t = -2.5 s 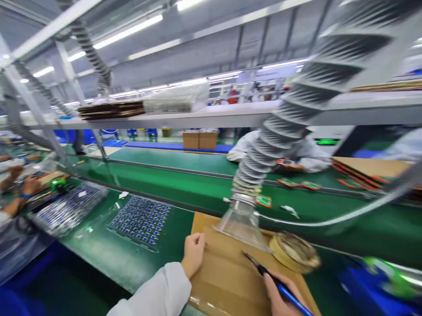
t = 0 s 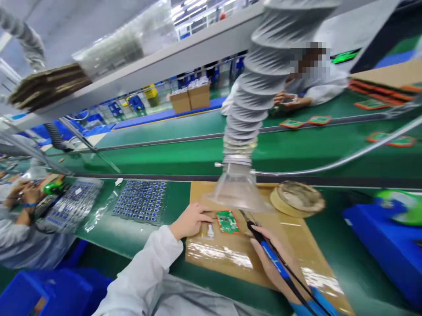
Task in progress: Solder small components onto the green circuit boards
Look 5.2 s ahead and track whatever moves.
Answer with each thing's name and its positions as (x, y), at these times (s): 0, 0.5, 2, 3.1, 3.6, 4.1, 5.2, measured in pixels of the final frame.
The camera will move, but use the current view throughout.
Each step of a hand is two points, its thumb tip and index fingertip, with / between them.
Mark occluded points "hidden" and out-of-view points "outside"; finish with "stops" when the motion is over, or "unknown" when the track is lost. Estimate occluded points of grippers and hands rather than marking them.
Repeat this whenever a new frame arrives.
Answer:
blue and black soldering iron: (270, 254) (249, 252) (258, 247) (253, 246) (257, 243) (255, 241) (255, 247)
left hand: (200, 220)/(215, 224) (158, 186)/(160, 183) (230, 239)/(228, 240) (228, 237)/(225, 242) (226, 233)/(226, 237) (225, 231)/(225, 235) (218, 227)/(219, 231)
right hand: (252, 237)/(252, 224) (237, 240)/(234, 228) (232, 232)/(237, 223) (228, 233)/(234, 225) (231, 229)/(236, 222) (229, 228)/(234, 221) (234, 230)/(238, 224)

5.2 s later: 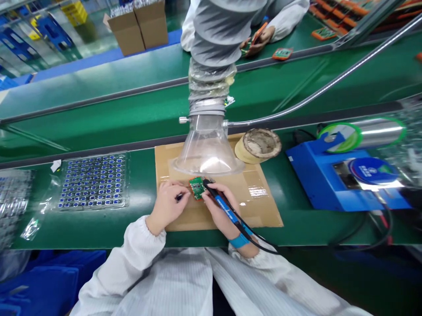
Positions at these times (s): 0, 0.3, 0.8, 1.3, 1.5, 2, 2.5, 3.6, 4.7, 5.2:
blue and black soldering iron: (224, 205) (245, 208) (240, 214) (238, 214) (238, 215) (236, 216) (244, 217) (236, 218) (300, 205) (269, 213)
green circuit board in orange casing: (197, 187) (197, 186) (200, 183) (200, 182) (200, 182) (200, 182) (201, 182) (203, 182) (204, 182) (185, 175)
left hand: (189, 194)/(190, 197) (187, 190)/(187, 194) (187, 190)/(188, 196) (187, 190)/(187, 195) (187, 190)/(187, 195) (188, 190)/(187, 196) (187, 190)/(188, 196) (187, 190)/(187, 196) (187, 190)/(187, 196) (176, 177)/(172, 179)
right hand: (204, 194)/(208, 187) (223, 199)/(223, 194) (218, 205)/(218, 202) (218, 204)/(218, 203) (217, 206)/(217, 202) (216, 206)/(217, 204) (222, 206)/(223, 203) (216, 207)/(216, 204) (278, 188)/(286, 181) (249, 198)/(256, 190)

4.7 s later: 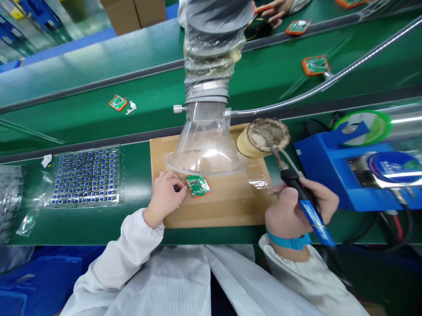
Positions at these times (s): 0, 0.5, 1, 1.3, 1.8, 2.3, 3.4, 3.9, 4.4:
blue and black soldering iron: (307, 206) (270, 213) (259, 207) (258, 206) (243, 208) (210, 214) (212, 211) (225, 213) (230, 213)
green circuit board in orange casing: (198, 185) (171, 179) (52, 109) stops
green circuit board in orange casing: (118, 103) (118, 103) (90, 101) (106, 103) (173, 210) (178, 217) (188, 204) (195, 218) (221, 221)
small blue component: hidden hidden hidden hidden hidden hidden (103, 160) (162, 196) (167, 194)
left hand: (184, 187)/(183, 193) (170, 174)/(167, 175) (117, 107)/(113, 106) (112, 119)/(109, 116) (173, 192)/(172, 195) (102, 163)/(105, 159) (111, 159)/(107, 154) (163, 185)/(162, 187) (198, 205)/(196, 208)
right hand: (282, 186)/(292, 179) (249, 197)/(257, 188) (241, 193)/(248, 189) (240, 193)/(246, 188) (225, 198)/(229, 187) (196, 206)/(195, 191) (200, 203)/(200, 189) (202, 205)/(207, 191) (201, 202)/(208, 192)

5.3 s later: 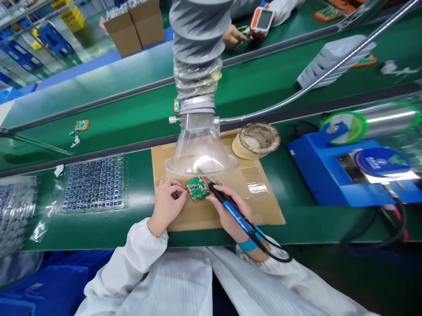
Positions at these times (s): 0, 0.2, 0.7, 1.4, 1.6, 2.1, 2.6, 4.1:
blue and black soldering iron: (232, 211) (241, 210) (233, 216) (232, 217) (233, 217) (241, 219) (253, 204) (214, 216)
green circuit board in orange casing: (198, 188) (197, 188) (197, 187) (196, 187) (196, 187) (197, 187) (196, 188) (117, 112)
green circuit board in orange casing: (177, 105) (177, 105) (177, 105) (177, 105) (177, 105) (177, 105) (177, 105) (193, 200)
left hand: (184, 192)/(186, 197) (185, 191)/(186, 196) (185, 191)/(186, 196) (185, 191)/(186, 197) (185, 191)/(186, 197) (185, 191)/(186, 197) (182, 194)/(181, 197) (159, 182)/(157, 181)
right hand: (209, 197)/(212, 188) (219, 202)/(219, 196) (213, 205)/(214, 204) (212, 205)/(212, 205) (213, 206)/(214, 205) (217, 206)/(218, 205) (235, 195)/(235, 195) (202, 207)/(198, 194)

